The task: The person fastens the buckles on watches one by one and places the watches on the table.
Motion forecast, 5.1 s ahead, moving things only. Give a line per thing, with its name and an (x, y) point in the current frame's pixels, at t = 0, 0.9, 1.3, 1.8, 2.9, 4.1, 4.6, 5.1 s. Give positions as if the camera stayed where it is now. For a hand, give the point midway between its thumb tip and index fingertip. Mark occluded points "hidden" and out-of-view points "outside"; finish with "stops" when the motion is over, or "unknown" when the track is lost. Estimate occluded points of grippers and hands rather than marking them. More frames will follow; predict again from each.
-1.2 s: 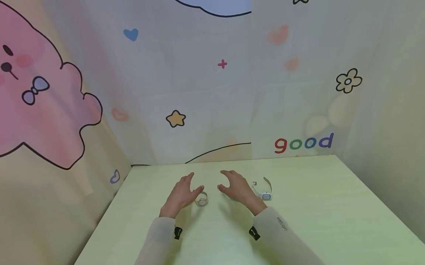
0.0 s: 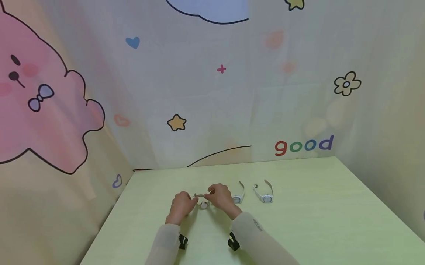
white-strapped watch with round rose-gold face: (203, 202) (203, 202) (205, 203) (206, 196) (219, 185) (229, 180) stops
left hand: (199, 197) (198, 200) (200, 199) (205, 192) (216, 178) (224, 171) (229, 170) (230, 169)
right hand: (209, 189) (210, 195) (213, 196) (213, 191) (225, 178) (236, 171) stops

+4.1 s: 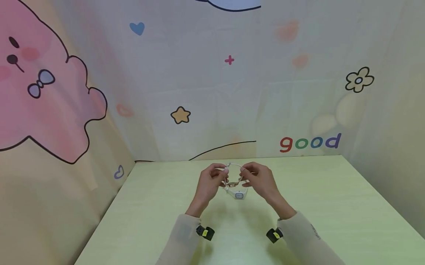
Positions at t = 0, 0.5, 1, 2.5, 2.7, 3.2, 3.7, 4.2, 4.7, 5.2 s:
left hand: (228, 167) (233, 166) (234, 165) (238, 169) (238, 170) (240, 172) (239, 173) (239, 175) (240, 172) (241, 171)

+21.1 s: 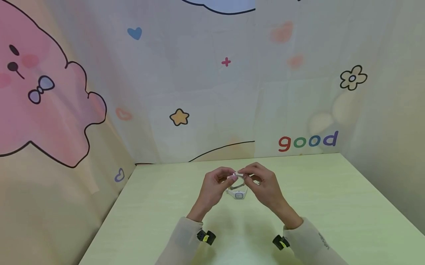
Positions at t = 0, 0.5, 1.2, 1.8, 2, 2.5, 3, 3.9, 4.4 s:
white-strapped watch with round rose-gold face: (237, 180) (237, 179) (237, 179) (238, 178) (239, 179) (238, 178) (236, 178) (220, 174) (212, 176)
left hand: (238, 173) (236, 171) (236, 171) (236, 171) (237, 172) (236, 171) (233, 171) (218, 168) (210, 171)
right hand: (242, 173) (241, 172) (242, 172) (243, 171) (243, 171) (243, 171) (242, 170) (227, 167) (218, 170)

